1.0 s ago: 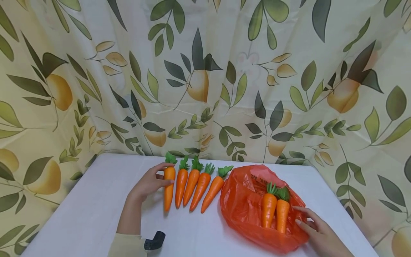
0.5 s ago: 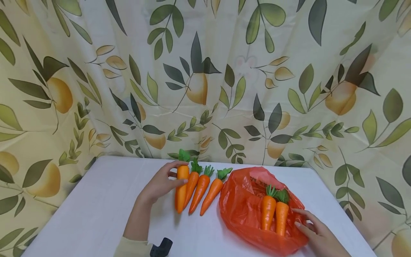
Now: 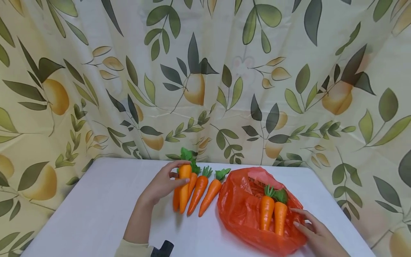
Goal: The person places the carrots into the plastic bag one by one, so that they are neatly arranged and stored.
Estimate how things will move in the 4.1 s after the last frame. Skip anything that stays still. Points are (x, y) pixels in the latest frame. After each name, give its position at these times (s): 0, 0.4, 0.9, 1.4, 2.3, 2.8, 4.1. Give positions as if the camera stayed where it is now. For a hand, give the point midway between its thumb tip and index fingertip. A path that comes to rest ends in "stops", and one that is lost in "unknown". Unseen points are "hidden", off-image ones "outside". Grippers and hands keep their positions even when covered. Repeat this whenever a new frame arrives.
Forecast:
light orange toy carrot: (184, 186) (191, 182) (207, 182) (231, 185) (265, 203) (263, 200) (255, 208)
left hand: (197, 171) (205, 167) (223, 167) (247, 170) (281, 190) (278, 186) (267, 198)

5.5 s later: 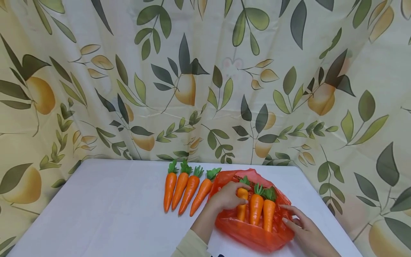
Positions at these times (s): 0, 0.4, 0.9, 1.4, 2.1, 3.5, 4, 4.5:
left hand: (256, 196) (251, 192) (240, 184) (221, 180) (202, 179) (180, 182) (181, 183) (182, 185)

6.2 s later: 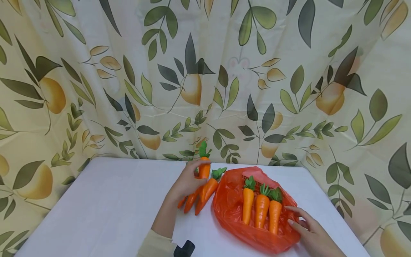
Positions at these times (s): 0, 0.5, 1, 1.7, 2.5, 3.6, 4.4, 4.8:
dark orange toy carrot: (204, 177) (229, 182) (248, 195) (241, 194) (235, 197) (231, 202) stops
left hand: (217, 171) (242, 176) (263, 192) (254, 195) (245, 196) (239, 181) (208, 176) (197, 177)

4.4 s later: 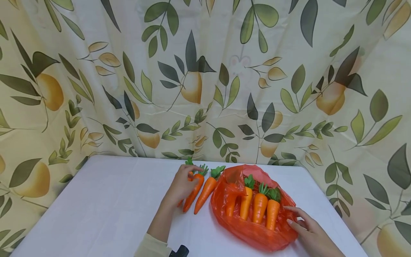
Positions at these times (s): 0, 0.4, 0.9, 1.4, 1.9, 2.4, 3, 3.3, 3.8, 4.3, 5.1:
toy carrot with broad leaves: (190, 176) (190, 176) (190, 176) (190, 176) (184, 187) (184, 187) (181, 183) (184, 182) (191, 180) (200, 181) (220, 176)
left hand: (208, 175) (197, 176) (192, 179) (194, 181) (196, 185) (197, 187) (193, 183) (196, 181) (203, 181) (209, 180) (228, 177)

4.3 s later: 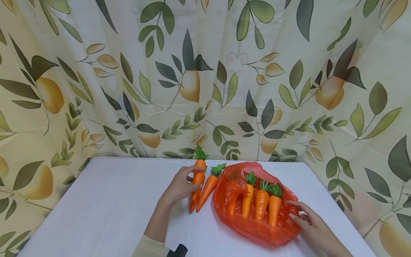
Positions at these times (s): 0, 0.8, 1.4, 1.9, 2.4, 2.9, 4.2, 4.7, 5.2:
toy carrot with broad leaves: (198, 178) (215, 172) (228, 174) (245, 181) (260, 189) (266, 199) (268, 206) stops
left hand: (210, 178) (228, 175) (241, 177) (259, 184) (273, 191) (280, 202) (280, 209) (278, 204) (270, 197)

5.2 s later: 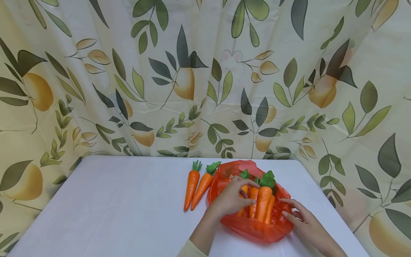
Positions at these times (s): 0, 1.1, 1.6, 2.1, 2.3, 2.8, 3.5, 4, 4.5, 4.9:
toy carrot with spiky leaves: (191, 186) (191, 186) (191, 186) (191, 186) (191, 186) (191, 186) (187, 187) (186, 184) (185, 184) (183, 181)
left hand: (264, 195) (231, 179) (214, 170) (203, 172) (199, 174) (200, 180) (204, 187) (202, 186) (202, 188) (197, 184)

